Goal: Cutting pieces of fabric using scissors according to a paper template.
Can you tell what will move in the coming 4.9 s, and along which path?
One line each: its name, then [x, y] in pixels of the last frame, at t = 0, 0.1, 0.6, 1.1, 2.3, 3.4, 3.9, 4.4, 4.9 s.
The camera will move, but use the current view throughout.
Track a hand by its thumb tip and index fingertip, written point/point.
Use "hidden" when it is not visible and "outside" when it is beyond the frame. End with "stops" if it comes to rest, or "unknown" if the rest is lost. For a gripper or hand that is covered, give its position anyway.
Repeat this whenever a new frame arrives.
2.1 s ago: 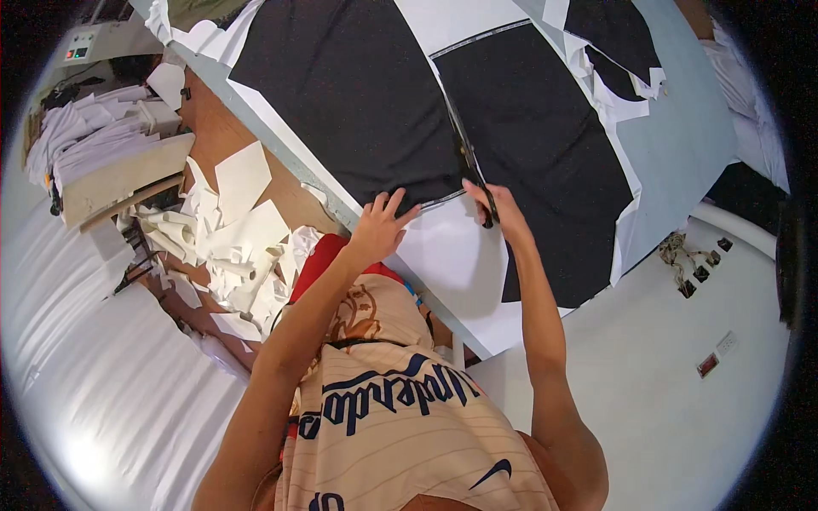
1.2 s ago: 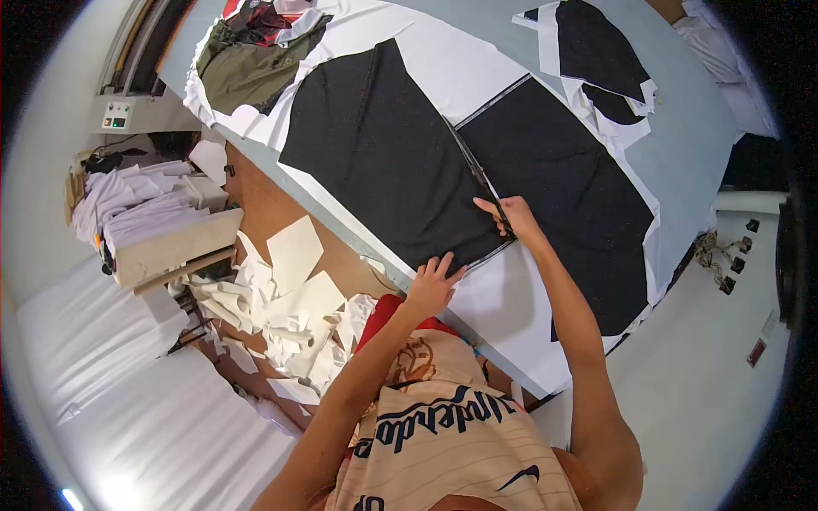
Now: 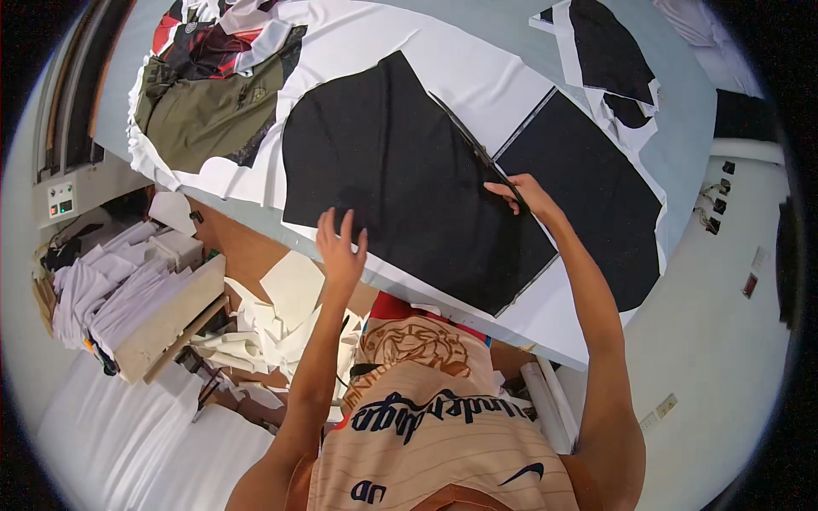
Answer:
large black tailor's scissors: [487, 158] [486, 158] [464, 154] [445, 139] [454, 134] [447, 174] [445, 155] [524, 240] [516, 251]
black fabric sleeve panel: [403, 185] [403, 185] [394, 185] [398, 186] [402, 180] [406, 208] [407, 204] [442, 205] [412, 202]
left hand: [362, 231]/[349, 211] [339, 224]/[317, 205] [318, 222]/[281, 218] [321, 226]/[284, 218] [322, 224]/[286, 216] [356, 254]/[323, 235] [357, 252]/[322, 231] [408, 250]/[402, 239] [330, 232]/[309, 223]
right hand: [486, 187]/[508, 199] [483, 185]/[505, 197] [460, 182]/[480, 199] [441, 169]/[459, 188] [444, 160]/[462, 185] [452, 196]/[472, 216] [446, 184]/[471, 198] [522, 268]/[506, 282] [504, 283]/[517, 283]

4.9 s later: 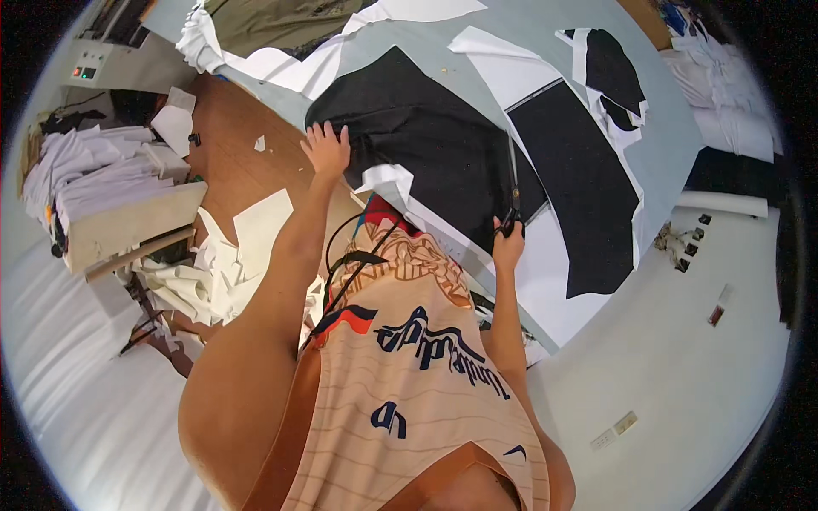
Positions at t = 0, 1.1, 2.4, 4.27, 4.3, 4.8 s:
large black tailor's scissors: [515, 194] [514, 278] [497, 297] [487, 266] [484, 262] [461, 239]
left hand: [354, 130]/[336, 119] [354, 84]/[340, 74] [425, 215]/[423, 210] [414, 204]/[409, 199] [418, 210]/[417, 208] [436, 205]/[438, 208]
right hand: [499, 222]/[510, 226] [496, 308]/[499, 311] [495, 325]/[495, 326] [490, 291]/[490, 296] [486, 289]/[489, 292] [466, 265]/[472, 272]

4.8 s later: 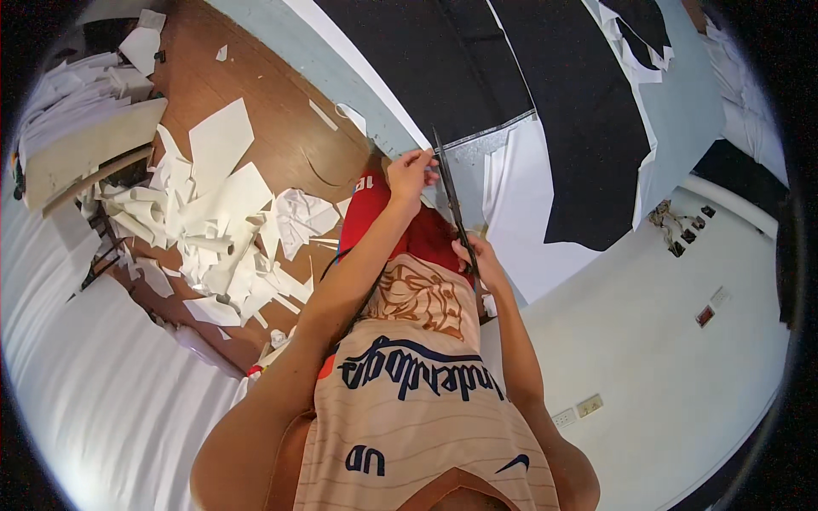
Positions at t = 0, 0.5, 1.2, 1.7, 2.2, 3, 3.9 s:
large black tailor's scissors: [454, 204] [450, 200] [459, 196] [451, 174] [443, 151] [428, 118] [396, 80]
narrow white fabric strip: [377, 83] [384, 90] [393, 96] [392, 94] [396, 94] [393, 86] [382, 77]
left hand: [429, 150]/[431, 154] [428, 153]/[429, 156] [427, 153]/[429, 155] [428, 155]/[432, 156] [432, 157]/[436, 159] [438, 167]/[447, 167] [445, 173]/[451, 178]
right hand: [453, 242]/[458, 252] [446, 236]/[458, 247] [457, 228]/[471, 240] [452, 205]/[467, 219] [445, 180]/[463, 196] [429, 150]/[443, 166] [390, 110]/[411, 125]

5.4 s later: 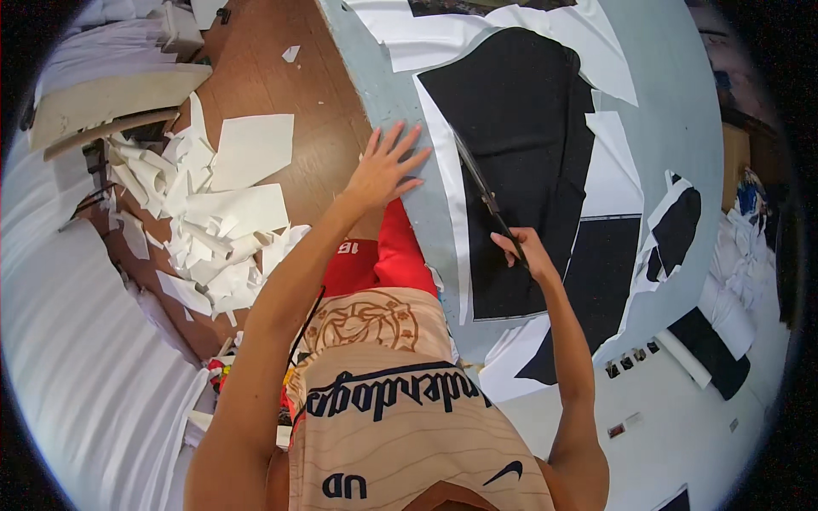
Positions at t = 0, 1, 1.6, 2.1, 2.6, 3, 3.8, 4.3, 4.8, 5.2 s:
large black tailor's scissors: [488, 198] [477, 181] [472, 170] [460, 155] [443, 207] [480, 240] [421, 301] [423, 322] [457, 296] [501, 140]
black fabric sleeve panel: [521, 153] [521, 153] [521, 153] [521, 153] [521, 153] [521, 153] [515, 207] [689, 82] [678, 79] [678, 79]
pile of olive, red and white printed fabric: [467, 15] [467, 15] [467, 15] [467, 15] [467, 15] [467, 15] [467, 15] [467, 15] outside outside
narrow white fabric strip: [452, 192] [452, 192] [452, 192] [452, 192] [452, 192] [438, 217] hidden hidden hidden hidden
right hand: [493, 235]/[505, 253] [477, 215]/[494, 229] [472, 206]/[491, 221] [459, 192]/[478, 211] [441, 253]/[466, 265] [451, 272]/[456, 293] [375, 301]/[360, 312] [378, 311]/[364, 316] [421, 288]/[404, 299] [460, 146]/[448, 161]

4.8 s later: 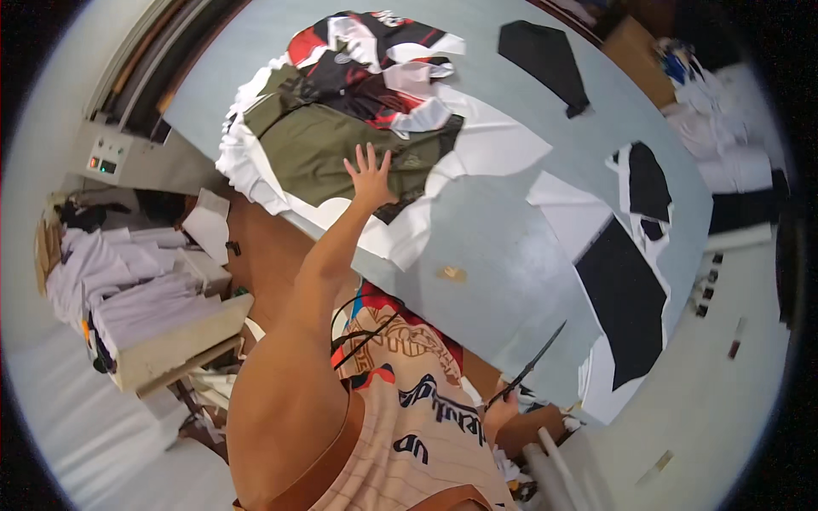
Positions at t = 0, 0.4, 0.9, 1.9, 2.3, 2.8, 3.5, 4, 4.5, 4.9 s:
large black tailor's scissors: [527, 369] [488, 272] [459, 238] [548, 315] [618, 336] [596, 353] [510, 299] [517, 292] [511, 294] [525, 280]
black sleeve panel with white border: [624, 296] [624, 296] [624, 296] [624, 296] [618, 271] [621, 265] stops
pile of olive, red and white printed fabric: [351, 118] [315, 88] [316, 98] hidden hidden hidden hidden hidden hidden hidden
white fabric offcut: [569, 212] [569, 212] [569, 212] [569, 212] [561, 184] [544, 177] [558, 195] stops
left hand: [393, 200]/[389, 151] [339, 121]/[346, 76] [382, 81]/[374, 59] [501, 159]/[506, 146] [528, 204]/[543, 187] [507, 197]/[518, 171] [513, 213]/[520, 181] [517, 218]/[525, 189] stops
right hand: [502, 380]/[497, 392] [470, 293]/[469, 307] [438, 269]/[439, 278] [512, 313]/[516, 315] [597, 347]/[602, 352] [580, 361]/[587, 365] [497, 319]/[487, 328] [506, 305]/[497, 316] [495, 303]/[490, 319] [510, 288]/[503, 304]

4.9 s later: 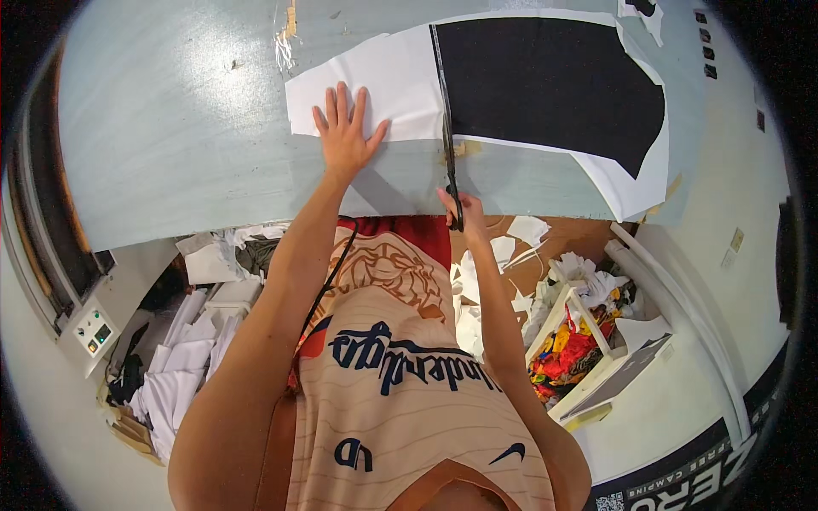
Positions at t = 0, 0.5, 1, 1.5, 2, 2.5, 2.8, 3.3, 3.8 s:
large black tailor's scissors: [451, 166] [452, 149] [457, 126] [460, 105] [475, 176] [513, 253] [510, 238] [510, 104] [511, 101]
black sleeve panel with white border: [555, 87] [555, 87] [555, 87] [555, 87] [555, 87] [535, 58] [382, 27] [306, 43] [311, 57]
white fabric offcut: [373, 92] [373, 92] [373, 92] [373, 92] [307, 141] [200, 219] stops
right hand: [438, 192]/[447, 209] [438, 174]/[448, 193] [442, 151]/[453, 173] [445, 133]/[460, 157] [460, 213]/[475, 230] [485, 269]/[485, 286] [480, 265]/[484, 278] [499, 145]/[511, 145] [504, 141]/[519, 140]

